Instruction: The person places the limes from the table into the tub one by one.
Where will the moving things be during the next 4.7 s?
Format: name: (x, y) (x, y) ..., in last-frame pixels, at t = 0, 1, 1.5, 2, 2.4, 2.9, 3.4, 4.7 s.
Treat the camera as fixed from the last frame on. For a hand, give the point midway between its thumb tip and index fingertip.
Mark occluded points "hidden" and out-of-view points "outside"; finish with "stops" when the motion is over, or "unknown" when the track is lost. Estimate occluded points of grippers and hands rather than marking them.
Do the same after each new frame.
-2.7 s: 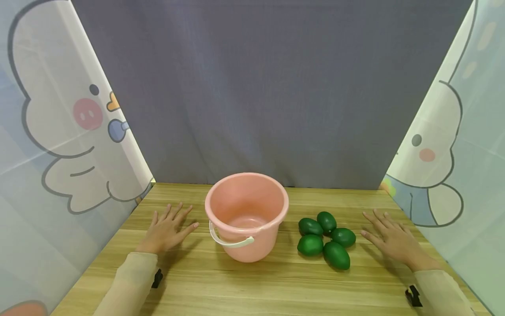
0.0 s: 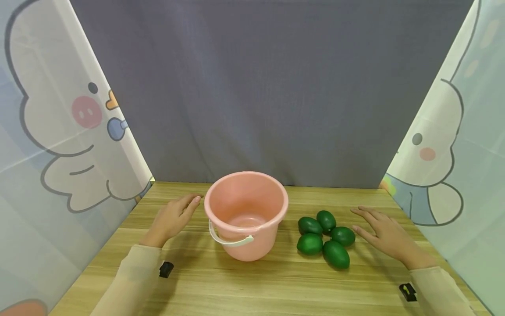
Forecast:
left hand: (196, 200) (205, 197) stops
right hand: (357, 224) (353, 226) (351, 229) (348, 232) (346, 238) (345, 243) stops

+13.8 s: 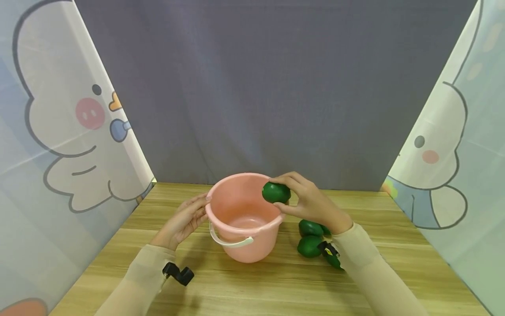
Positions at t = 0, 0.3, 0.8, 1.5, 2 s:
green lime: (276, 192) (271, 193) (269, 196) (269, 197) (261, 225)

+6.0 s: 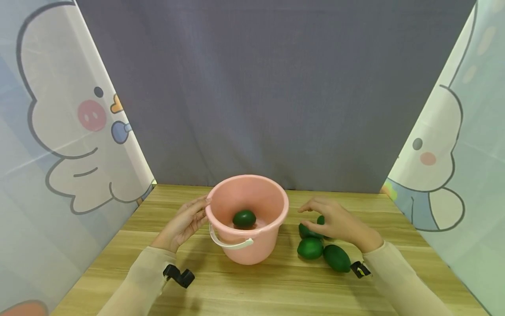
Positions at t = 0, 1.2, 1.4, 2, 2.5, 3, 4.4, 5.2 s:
right hand: (303, 222) (318, 241) (320, 244) (327, 255) (330, 260) (331, 264) stops

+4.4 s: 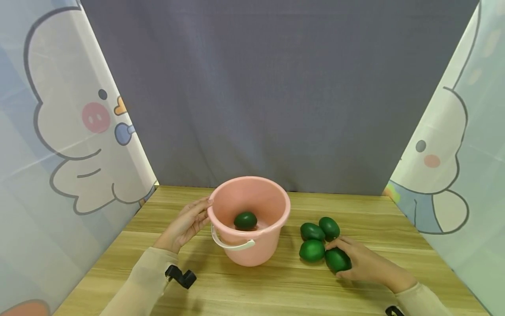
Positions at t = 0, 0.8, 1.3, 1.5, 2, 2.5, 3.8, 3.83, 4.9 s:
green lime: (339, 261) (339, 260) (339, 258) (340, 257) (340, 254) (339, 251) (334, 237) (334, 237) (329, 229)
right hand: (333, 270) (334, 268) (334, 266) (335, 265) (337, 262) (336, 256) (331, 243) (330, 242) (325, 234)

